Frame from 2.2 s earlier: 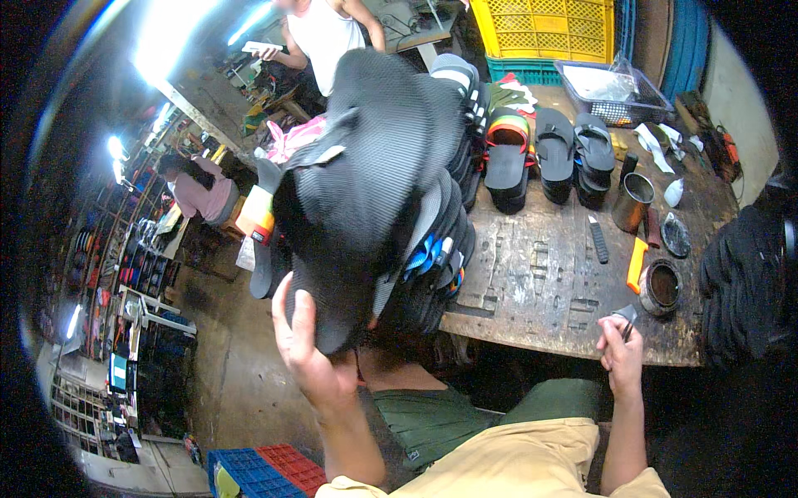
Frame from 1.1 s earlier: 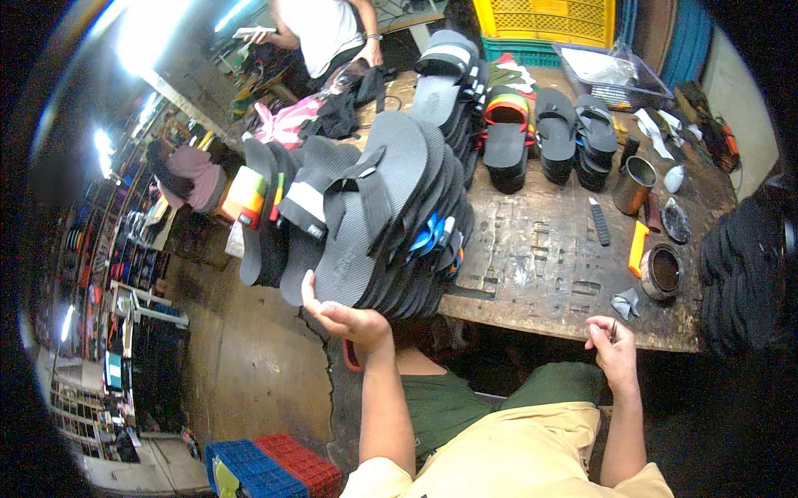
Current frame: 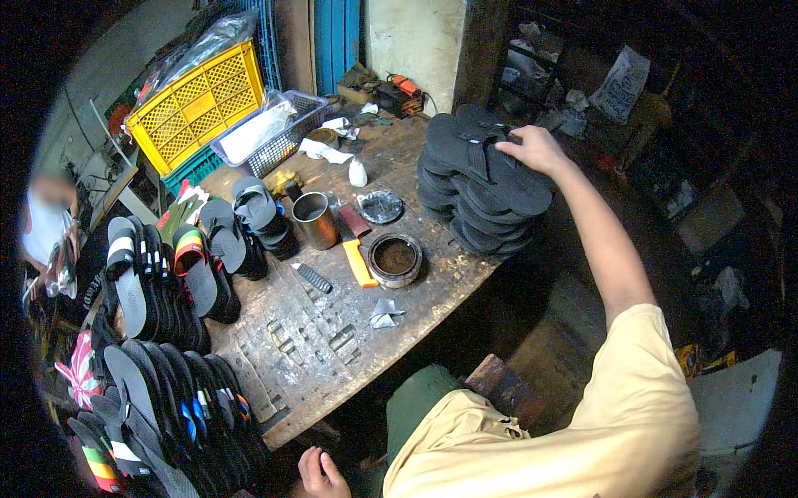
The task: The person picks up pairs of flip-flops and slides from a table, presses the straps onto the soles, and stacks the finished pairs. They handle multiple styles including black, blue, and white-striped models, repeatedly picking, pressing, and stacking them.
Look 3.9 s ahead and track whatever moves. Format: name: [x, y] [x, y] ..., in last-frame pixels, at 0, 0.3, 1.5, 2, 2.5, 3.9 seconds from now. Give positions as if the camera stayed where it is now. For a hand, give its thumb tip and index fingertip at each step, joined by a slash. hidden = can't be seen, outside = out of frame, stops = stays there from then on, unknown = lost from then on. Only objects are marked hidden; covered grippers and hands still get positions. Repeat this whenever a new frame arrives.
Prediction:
black flip-flop, right foot: [489, 158] [489, 153] [321, 344] stops
black flip-flop, left foot: [486, 174] [487, 167] [296, 388] [291, 392] stops
small gray cloth: [385, 312] [385, 312] [413, 285] [415, 243] [368, 390] [284, 338]
left hand: [326, 455]/[320, 449] [341, 459]/[337, 453] [336, 427]/[300, 424] [312, 435]/[297, 426] [315, 347]/[295, 326] [295, 367]/[265, 351]
right hand: [504, 147]/[512, 139] [509, 123]/[508, 119] [406, 291]/[404, 284] [419, 248]/[419, 242] [372, 386]/[359, 386] [292, 344]/[283, 340]

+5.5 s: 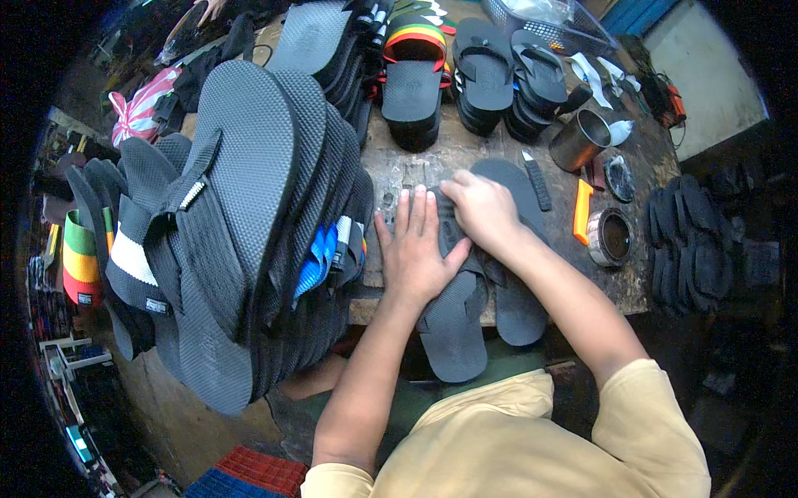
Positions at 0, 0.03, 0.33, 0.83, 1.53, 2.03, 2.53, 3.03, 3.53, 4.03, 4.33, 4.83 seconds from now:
black flip-flop, left foot: [449, 284] [449, 284] [449, 284] [449, 284] [449, 284] [449, 284] [449, 285] [444, 272] [445, 271] stops
small gray cloth: [446, 182] [442, 184] [449, 191] hidden hidden [550, 225] [570, 250] stops
small thread snips: hidden hidden hidden hidden hidden hidden hidden [485, 369] [472, 359] [468, 363] [471, 363] [463, 356]
left hand: [463, 244]/[427, 195] [463, 244]/[427, 195] [461, 245]/[429, 194] [459, 244]/[426, 195] [456, 246]/[424, 197] [432, 225]/[420, 191] [475, 304]/[445, 251] [442, 257]/[433, 241] [448, 257]/[438, 241] stops
right hand: [456, 203]/[452, 196] [454, 199]/[450, 192] [459, 213]/[456, 204] [456, 215]/[455, 209] [463, 226]/[458, 217] [556, 226]/[556, 213] [523, 367]/[518, 343] [493, 381]/[497, 363] [489, 364]/[486, 353] [484, 373]/[481, 358] [484, 373]/[482, 358] [475, 368]/[477, 357]

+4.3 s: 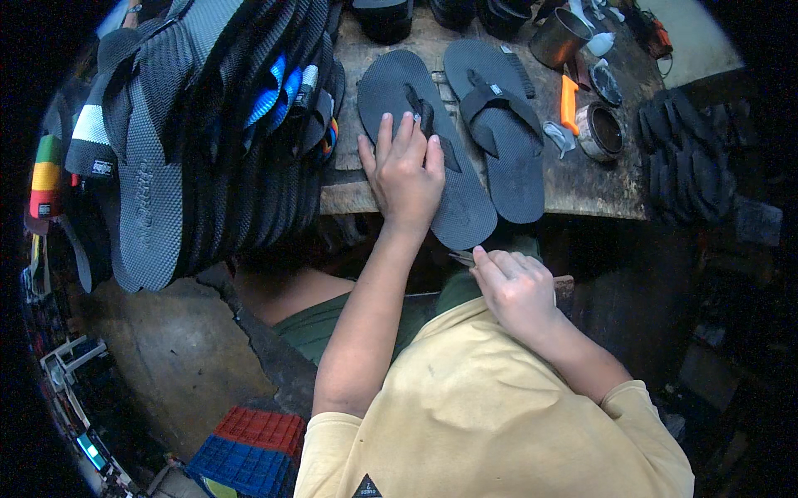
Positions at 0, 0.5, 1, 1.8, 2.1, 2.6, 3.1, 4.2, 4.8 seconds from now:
black flip-flop, right foot: [499, 127] [499, 127] [499, 127] [499, 127] [499, 127] [499, 127] [499, 127] [499, 127] [485, 117]
black flip-flop, left foot: [426, 147] [426, 147] [427, 147] [427, 146] [425, 147] [403, 150] [404, 183] [416, 179] [389, 136]
small thread snips: [463, 258] [453, 252] [451, 251] [448, 253] [501, 248] [488, 249] [461, 260] [563, 205] [557, 248]
left hand: [431, 141]/[421, 129] [432, 141]/[421, 127] [431, 142]/[419, 128] [432, 140]/[419, 126] [375, 162]/[367, 142] [429, 160]/[402, 139] [421, 211]/[414, 203] [450, 207]/[437, 171] [507, 190]/[494, 155]
right hand: [479, 269]/[476, 251] [468, 266]/[470, 252] [464, 265]/[465, 260] [456, 274]/[463, 255] [493, 258]/[502, 238] [478, 263]/[474, 242] [450, 256]/[453, 245] [563, 194]/[559, 184] [553, 240]/[549, 232]

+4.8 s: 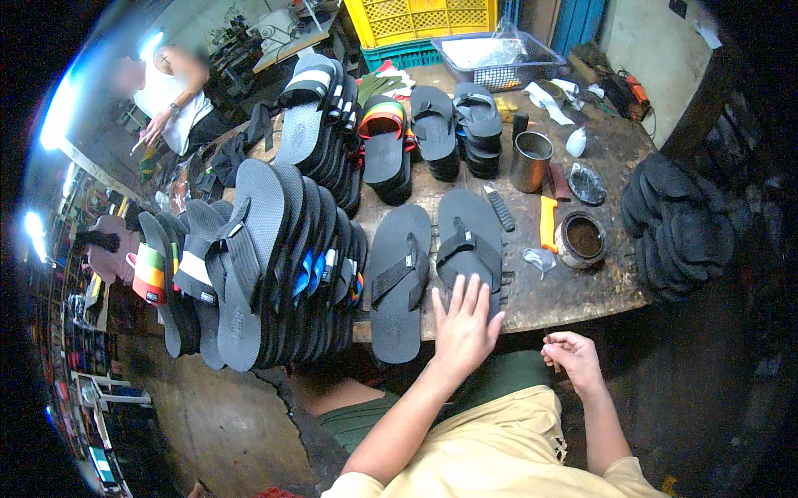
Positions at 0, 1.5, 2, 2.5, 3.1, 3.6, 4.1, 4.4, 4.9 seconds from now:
black flip-flop, right foot: [470, 259] [481, 333] [480, 332] [482, 294] [513, 279] [512, 284] [500, 336] stops
black flip-flop, left foot: [399, 281] [399, 281] [399, 281] [399, 281] [436, 312] [428, 319] [446, 324] [458, 330] [459, 328]
small thread snips: [552, 355] [482, 288] [476, 300] [531, 259] [565, 271] [557, 278] [538, 248] [453, 281] [437, 301]
left hand: [497, 314]/[483, 288] [479, 378]/[487, 357] [478, 379]/[488, 360] [470, 316]/[458, 293] [458, 343]/[443, 314] [438, 357]/[427, 330] [437, 375]/[432, 353] [445, 380]/[448, 353] [447, 379]/[450, 355]
right hand: [547, 348]/[546, 341] [493, 295]/[485, 285] [490, 304]/[480, 296] [514, 268]/[523, 252] [557, 271]/[552, 248] [549, 284]/[547, 262] [522, 260]/[524, 239] [466, 285]/[457, 270] [448, 299]/[442, 289]

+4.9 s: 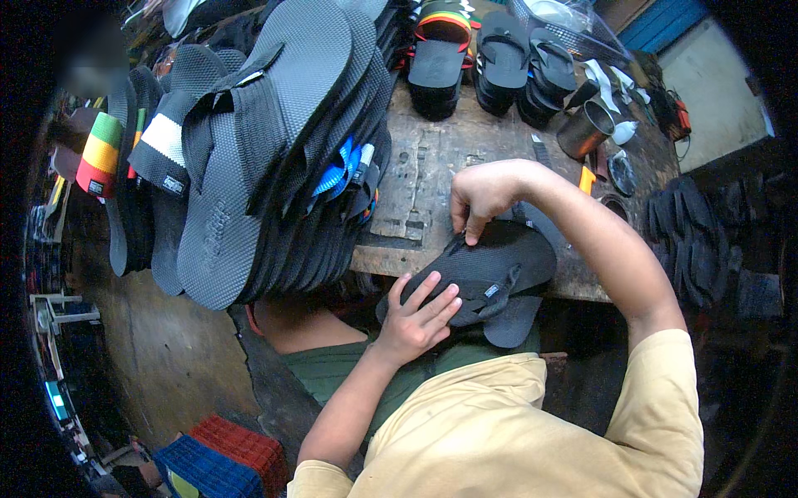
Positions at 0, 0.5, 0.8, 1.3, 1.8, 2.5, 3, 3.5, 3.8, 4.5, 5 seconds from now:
black flip-flop, right foot: [521, 296] [521, 296] [533, 255] [451, 239] [499, 318] [478, 312] [494, 291] [493, 297] [493, 307] [523, 299] [514, 298]
black flip-flop, left foot: [471, 276] [442, 226] [441, 234] [437, 244] [488, 298] [474, 335] [487, 309] [487, 313] [490, 327] [525, 309] [515, 310]
small thread snips: [459, 240] [599, 218] [596, 230] [591, 251] [586, 271] [577, 283] hidden hidden hidden [597, 264] [593, 259]
left hand: [443, 330]/[457, 304] [452, 289]/[433, 251] [425, 295]/[399, 261] [449, 313]/[429, 296] [418, 344]/[408, 332] [351, 315]/[374, 302] [365, 313]/[380, 291] [355, 312]/[377, 296] [369, 314]/[380, 290] [461, 373]/[435, 289] [453, 359]/[453, 324]
right hand: [475, 242]/[465, 228] [566, 234]/[573, 226] [551, 259]/[558, 230] [469, 263]/[487, 230] [563, 294]/[558, 258] [559, 272]/[544, 257] [578, 247]/[550, 258] [581, 252]/[553, 259] [588, 263]/[559, 264] [578, 273]/[585, 270] [572, 267]/[574, 248]

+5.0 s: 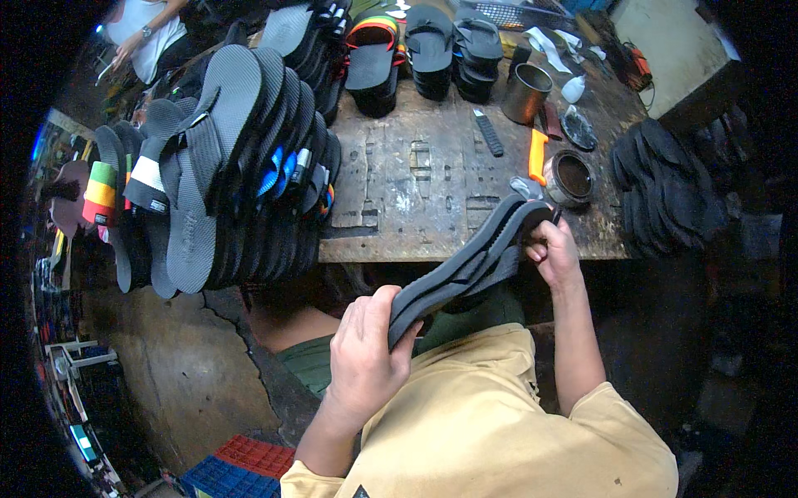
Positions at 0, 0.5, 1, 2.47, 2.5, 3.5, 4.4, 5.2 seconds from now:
black flip-flop, right foot: [461, 261] [458, 221] [427, 231] [143, 210] [143, 211] hidden hidden hidden
black flip-flop, left foot: [474, 276] [471, 236] [404, 223] [152, 214] [152, 215] hidden hidden hidden
small thread snips: [556, 217] [542, 185] hidden [539, 212] [540, 212] hidden hidden hidden
pair of plain black flip-flops: hidden hidden hidden hidden hidden [685, 148] [668, 159] [430, 227]
left hand: [411, 328]/[396, 291] [413, 278]/[392, 256] [383, 305]/[364, 280] [135, 238]/[141, 235] [138, 238]/[144, 235] [211, 311]/[223, 312] [240, 362]/[238, 358] [411, 247]/[394, 220]
right hand: [536, 229]/[534, 209] [519, 190]/[508, 169] [552, 174]/[546, 150] [535, 206]/[535, 191] [535, 204]/[537, 191] [601, 216]/[597, 208] [703, 190]/[699, 167] [610, 169]/[638, 139]

